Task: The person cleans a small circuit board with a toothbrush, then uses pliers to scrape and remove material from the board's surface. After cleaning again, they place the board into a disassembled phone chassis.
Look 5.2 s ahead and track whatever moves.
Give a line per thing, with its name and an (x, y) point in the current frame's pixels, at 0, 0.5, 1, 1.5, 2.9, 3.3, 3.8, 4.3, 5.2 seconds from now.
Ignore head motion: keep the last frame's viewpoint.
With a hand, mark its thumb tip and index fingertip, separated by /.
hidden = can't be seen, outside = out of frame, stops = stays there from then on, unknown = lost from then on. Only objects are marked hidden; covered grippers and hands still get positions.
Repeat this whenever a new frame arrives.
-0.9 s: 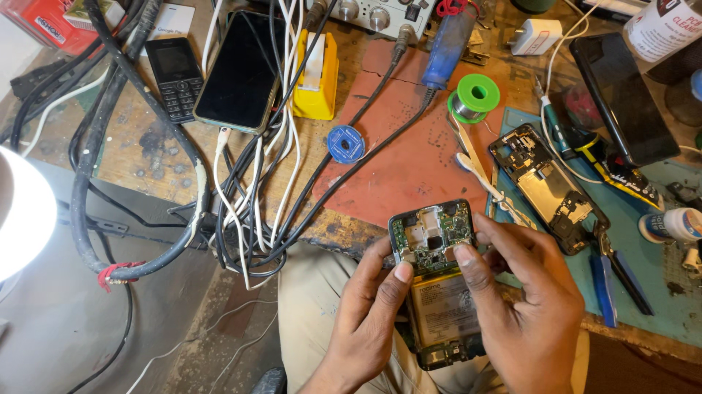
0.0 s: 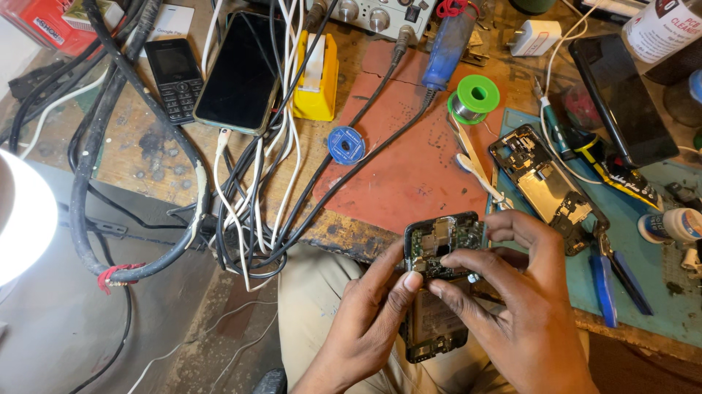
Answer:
small green circuit board: (444, 247) (446, 251) (449, 260) (445, 264) (427, 261) (429, 257) (426, 260) (416, 247) (392, 187)
open phone chassis with yellow-edged battery: (440, 290) (442, 294) (444, 300) (441, 305) (423, 312) (427, 301) (424, 303) (421, 292) (425, 214)
left hand: (416, 279)/(421, 239) (415, 276)/(422, 238) (419, 282)/(426, 250) (410, 284)/(423, 252) (396, 273)/(404, 239) (418, 273)/(419, 250) (422, 273)/(424, 255) (414, 261)/(411, 246) (415, 263)/(394, 214)
right hand: (438, 291)/(452, 256) (473, 265)/(490, 224) (472, 268)/(493, 230) (491, 267)/(483, 244) (487, 310)/(474, 271) (472, 282)/(467, 254) (469, 281)/(462, 254) (464, 264)/(474, 219) (441, 243)/(441, 182)

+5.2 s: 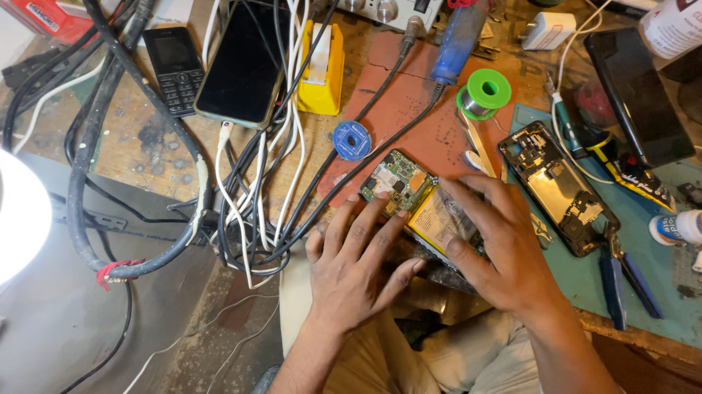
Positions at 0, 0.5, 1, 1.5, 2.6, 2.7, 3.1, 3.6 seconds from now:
right hand: (446, 242)/(448, 180) (449, 218)/(437, 178) (440, 233)/(433, 183) (432, 240)/(434, 187) (434, 197)/(444, 170) (434, 192)/(443, 171) (450, 203)/(441, 178) (451, 222)/(437, 185)

